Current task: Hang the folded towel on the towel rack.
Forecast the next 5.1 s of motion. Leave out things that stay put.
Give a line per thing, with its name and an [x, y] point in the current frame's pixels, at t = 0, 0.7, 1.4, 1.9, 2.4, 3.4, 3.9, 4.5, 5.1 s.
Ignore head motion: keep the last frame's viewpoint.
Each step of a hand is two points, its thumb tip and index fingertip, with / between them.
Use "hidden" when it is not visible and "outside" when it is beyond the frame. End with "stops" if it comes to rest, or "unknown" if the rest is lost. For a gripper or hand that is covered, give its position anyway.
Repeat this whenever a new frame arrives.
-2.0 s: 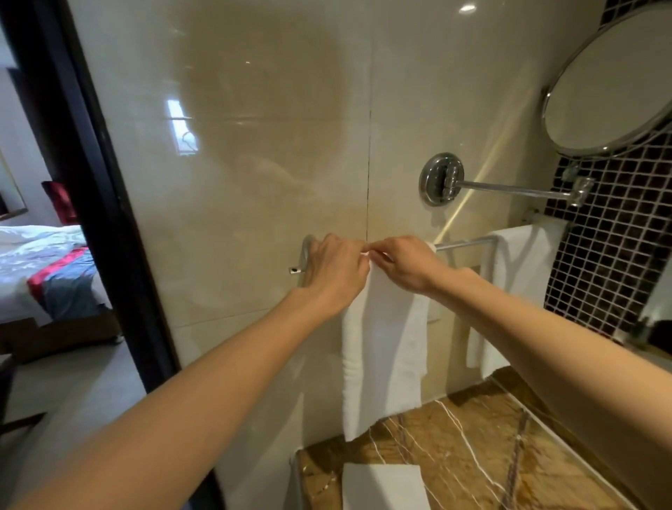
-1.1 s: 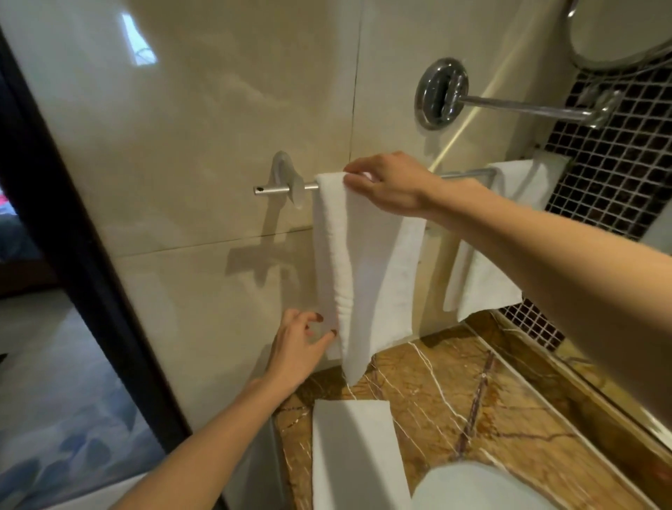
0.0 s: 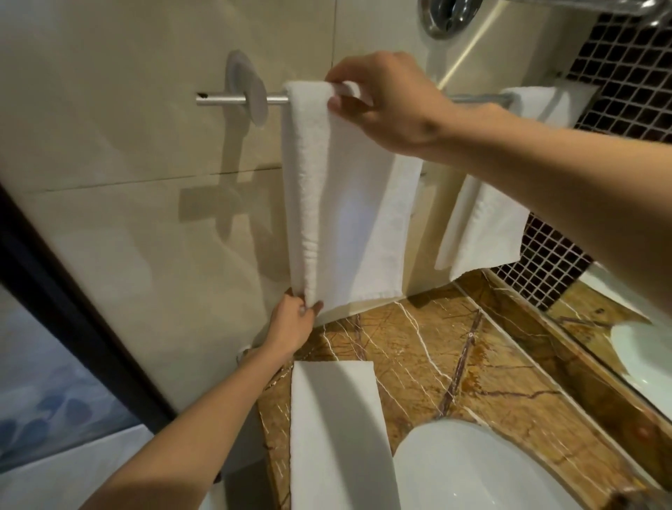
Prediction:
left hand: [320, 303]/[315, 310] [313, 313]/[305, 315] [313, 313]/[300, 312] [343, 310]/[330, 318] [388, 290]/[378, 299] [384, 302]/[388, 304] [384, 303]/[384, 303] [400, 312]/[396, 312] [397, 307]/[393, 307]
right hand: [330, 87]/[328, 79] [340, 91]/[339, 75] [343, 99]/[341, 88] [338, 100]/[336, 87] [336, 100]/[336, 87] [333, 100]/[334, 85] [335, 102]/[335, 87] [372, 112]/[366, 81] [383, 109]/[373, 86]

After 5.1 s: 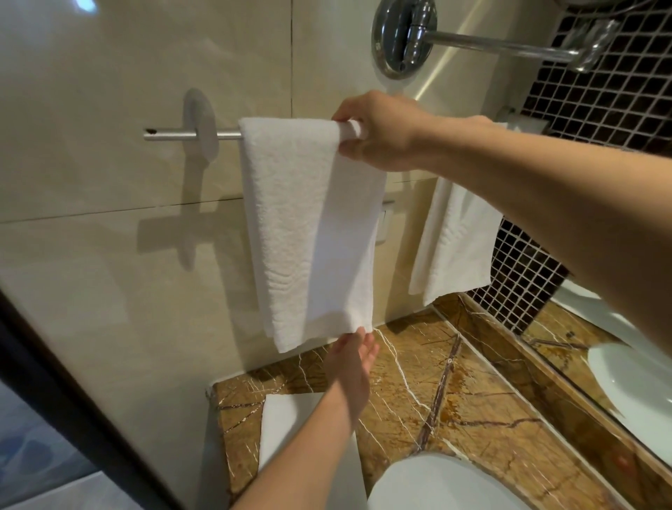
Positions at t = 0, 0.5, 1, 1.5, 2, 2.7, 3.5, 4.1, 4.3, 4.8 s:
left hand: [368, 335]/[364, 335] [361, 337]/[368, 336] [328, 331]/[322, 334] [297, 340]/[297, 340] [272, 350]/[279, 346] [272, 345]/[271, 345] [281, 329]/[280, 326] [291, 346]/[273, 324] [291, 346]/[281, 341] [297, 348]/[288, 345]
right hand: [340, 142]/[331, 121] [340, 136]/[332, 123] [341, 130]/[331, 127] [343, 129]/[331, 118] [346, 131]/[331, 129] [281, 144]/[279, 117] [272, 138]/[272, 125] [271, 140]/[269, 119] [274, 139]/[275, 126] [283, 123]/[281, 138]

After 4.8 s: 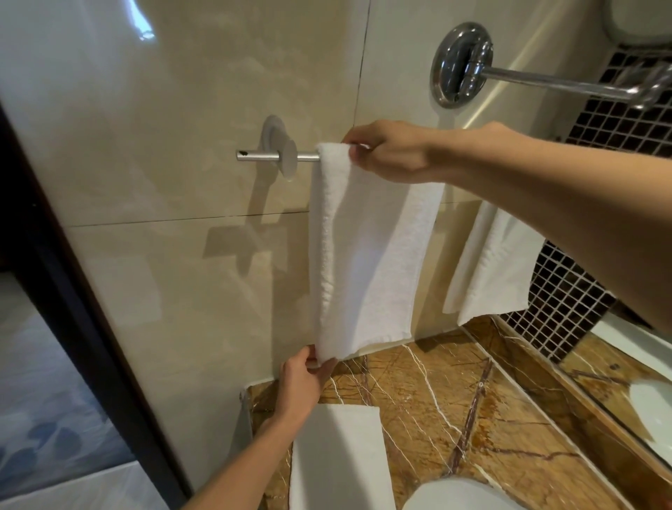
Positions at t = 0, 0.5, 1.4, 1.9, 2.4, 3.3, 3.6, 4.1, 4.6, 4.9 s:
white hand towel: [371, 250] [371, 251] [367, 249] [388, 248] [416, 241] [435, 247] [445, 243] stops
white hand towel: [342, 463] [342, 463] [342, 463] [342, 463] [342, 463] [342, 463] [342, 463] [342, 463] outside outside
left hand: [336, 358]/[326, 354] [339, 361]/[328, 349] [332, 355]/[323, 362] [351, 348]/[339, 358] [381, 337]/[370, 347] [384, 338]/[361, 321] [338, 362]/[324, 351] [293, 503]/[283, 477] outside outside
right hand: [351, 148]/[345, 160] [356, 138]/[352, 143] [368, 153]/[378, 147] [401, 153]/[409, 149] [442, 153]/[441, 149] [452, 172]/[454, 158] [413, 250]/[410, 212] [357, 474]/[359, 431] outside outside

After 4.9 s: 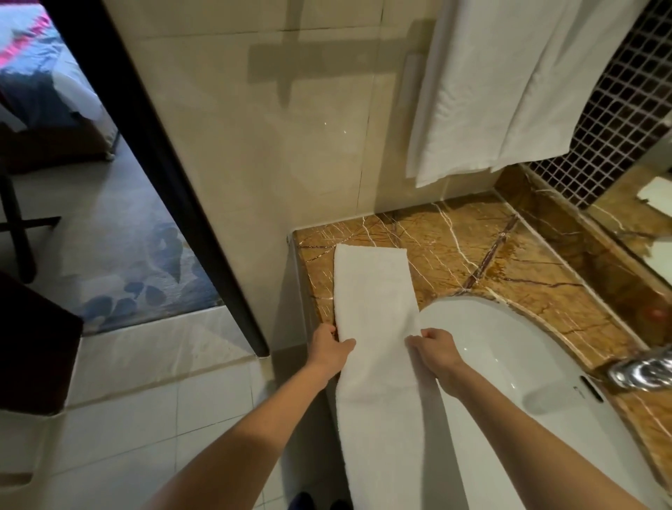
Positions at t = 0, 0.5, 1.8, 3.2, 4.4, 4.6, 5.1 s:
white hand towel: [385, 387] [385, 339] outside [379, 103] [395, 86] [393, 88] [393, 91]
left hand: [352, 341]/[337, 330] [347, 248]/[345, 233] unknown
right hand: [409, 342]/[414, 344] [417, 256]/[420, 267] unknown

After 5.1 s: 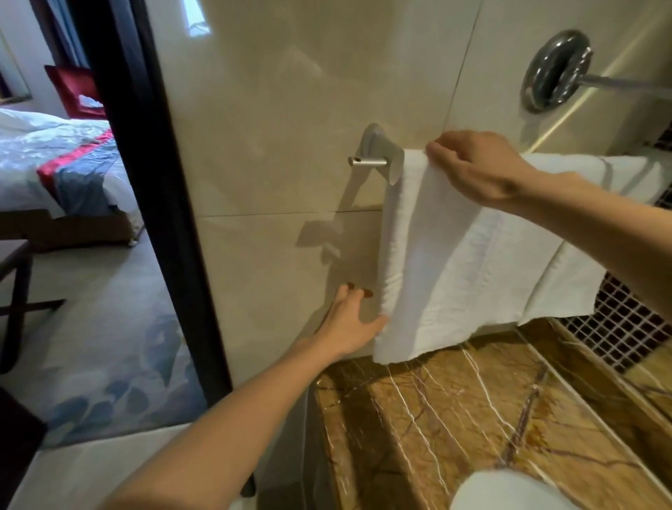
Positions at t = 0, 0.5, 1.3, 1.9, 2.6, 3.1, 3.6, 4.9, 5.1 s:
white hand towel: [430, 263] [433, 252] [437, 253] [437, 254] [431, 252] [433, 249] stops
left hand: [387, 314]/[371, 293] [392, 315]/[385, 332] [389, 335]/[380, 342] [391, 349]/[382, 337] [387, 352]/[379, 338] [389, 346]/[367, 320] [397, 341]/[373, 319] [379, 338]/[373, 328] [378, 335]/[379, 346]
right hand: [427, 138]/[431, 154] [426, 136]/[431, 161] [429, 141]/[433, 156] [425, 130]/[445, 159] [415, 137]/[431, 166] [422, 144]/[439, 157] [429, 139]/[447, 164] [449, 161]/[434, 154] [449, 160]/[433, 152]

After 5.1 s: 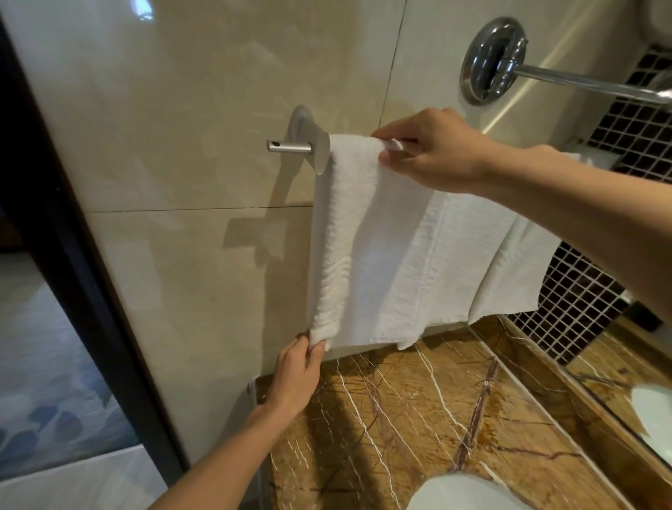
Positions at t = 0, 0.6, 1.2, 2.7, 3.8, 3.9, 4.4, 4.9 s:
white hand towel: [465, 244] [465, 244] [465, 244] [465, 244] [468, 258] [469, 258] [463, 258] [468, 256]
white hand towel: [376, 244] [372, 245] [372, 242] [377, 253] [381, 256] [381, 253] [377, 257] [380, 267]
left hand: [322, 342]/[323, 354] [311, 344]/[302, 333] [322, 339]/[316, 336] [401, 349]/[402, 346] [424, 153]/[411, 144] [427, 155]/[412, 145] [415, 155]/[400, 149] [480, 168]/[483, 137]
right hand: [383, 148]/[368, 140] [384, 148]/[367, 140] [384, 147]/[376, 148] [433, 177]/[429, 139] [475, 179]/[457, 148] [479, 179]/[462, 149] [491, 179]/[473, 148] [516, 179]/[503, 145]

